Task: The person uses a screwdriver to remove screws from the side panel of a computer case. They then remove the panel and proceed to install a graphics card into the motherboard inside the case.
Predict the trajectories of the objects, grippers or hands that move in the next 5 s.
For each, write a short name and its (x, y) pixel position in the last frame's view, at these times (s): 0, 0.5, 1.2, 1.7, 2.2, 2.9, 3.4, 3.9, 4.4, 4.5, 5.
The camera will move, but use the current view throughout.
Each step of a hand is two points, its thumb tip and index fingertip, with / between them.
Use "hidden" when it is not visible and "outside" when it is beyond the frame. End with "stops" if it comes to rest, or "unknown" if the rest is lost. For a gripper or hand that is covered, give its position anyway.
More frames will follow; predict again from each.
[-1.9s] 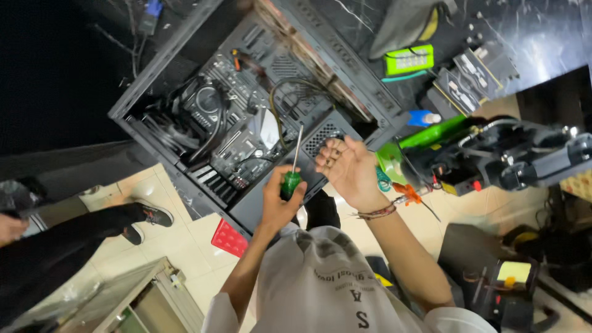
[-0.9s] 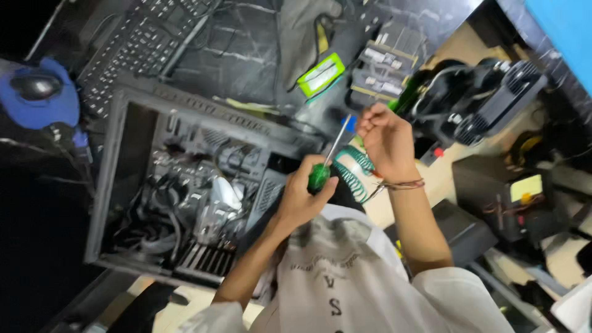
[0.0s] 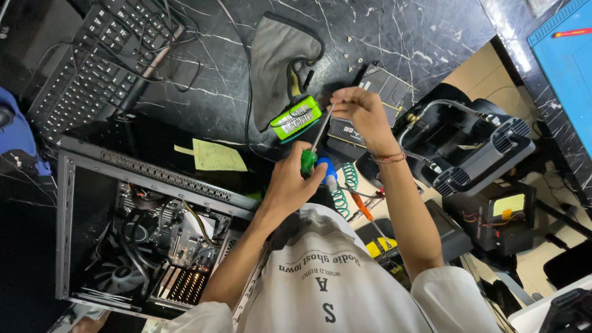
green-handled screwdriver: (311, 154) (309, 140) (311, 139) (311, 153) (269, 212) (177, 294) (178, 290) (144, 308) (123, 307) (125, 295) (263, 205)
left hand: (323, 167)/(312, 152) (324, 148)/(309, 137) (323, 146)/(308, 136) (319, 169)/(311, 146) (282, 230)/(265, 201) (168, 322)/(148, 320) outside (130, 320)/(120, 311) (121, 315)/(117, 294) (120, 316)/(117, 286) (193, 254)/(196, 239)
right hand: (345, 106)/(333, 96) (332, 87)/(326, 88) (332, 91)/(325, 88) (337, 133)/(331, 131) (275, 230)/(269, 200) (193, 301)/(170, 296) (182, 297)/(177, 299) (166, 309)/(149, 291) (134, 309)/(123, 297) (139, 302)/(127, 286) (269, 219)/(251, 195)

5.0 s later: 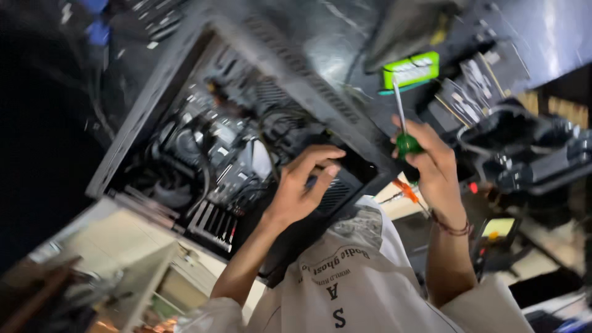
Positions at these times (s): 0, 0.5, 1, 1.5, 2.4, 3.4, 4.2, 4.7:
green-handled screwdriver: (405, 139) (369, 103) (387, 89) hidden hidden hidden hidden hidden
left hand: (330, 167)/(339, 151) (376, 80)/(375, 72) (396, 56)/(387, 64) (293, 150)/(293, 151) (140, 215)/(114, 209) (159, 203)/(116, 203) (165, 201)/(116, 203) (165, 202)/(117, 204)
right hand: (406, 155)/(393, 125) (370, 116)/(371, 94) (381, 97)/(388, 101) (350, 126)/(352, 119) (133, 210)/(145, 174) (131, 206)/(144, 169) (131, 203)/(141, 170) (128, 207)/(136, 170)

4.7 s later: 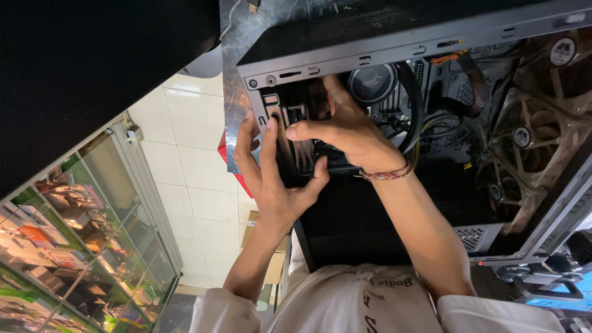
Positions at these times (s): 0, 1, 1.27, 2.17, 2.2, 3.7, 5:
left hand: (322, 153)/(271, 119) (332, 159)/(271, 122) (333, 158)/(272, 121) (340, 176)/(271, 120) (337, 179)/(271, 120) (324, 156)/(277, 117) (346, 161)/(304, 91)
right hand: (280, 131)/(294, 72) (294, 124)/(295, 94) (295, 124)/(298, 93) (296, 128)/(326, 69) (296, 128)/(321, 70) (304, 157)/(308, 97) (332, 195)/(329, 179)

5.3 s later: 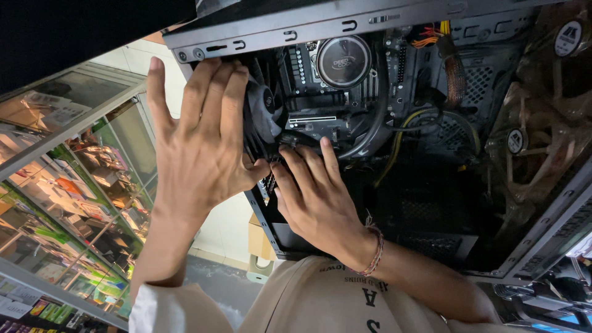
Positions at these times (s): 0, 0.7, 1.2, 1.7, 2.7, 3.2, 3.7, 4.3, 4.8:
left hand: (282, 148)/(237, 75) (278, 150)/(239, 72) (286, 155)/(238, 70) (283, 148)/(239, 67) (283, 162)/(244, 65) (272, 158)/(250, 70) (288, 154)/(247, 72) (280, 185)/(220, 80) (256, 132)/(193, 80)
right hand: (278, 185)/(276, 167) (275, 184)/(271, 168) (276, 183)/(273, 168) (279, 204)/(276, 194) (280, 157)/(270, 160) (277, 156)/(272, 163) (276, 152)/(263, 152) (280, 160)/(277, 162) (276, 151)/(271, 157)

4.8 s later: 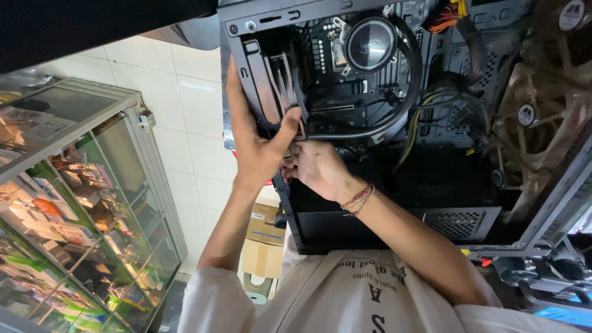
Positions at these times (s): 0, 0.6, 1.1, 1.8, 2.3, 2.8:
left hand: (294, 108)/(234, 56) (286, 112)/(228, 65) (246, 120)/(236, 102) (254, 93)/(249, 70) (260, 96)/(255, 73) (271, 97)/(261, 72)
right hand: (296, 140)/(292, 146) (312, 146)/(307, 148) (297, 149)/(297, 140) (273, 67)/(333, 33) (233, 68)/(263, 44) (260, 54)/(276, 49)

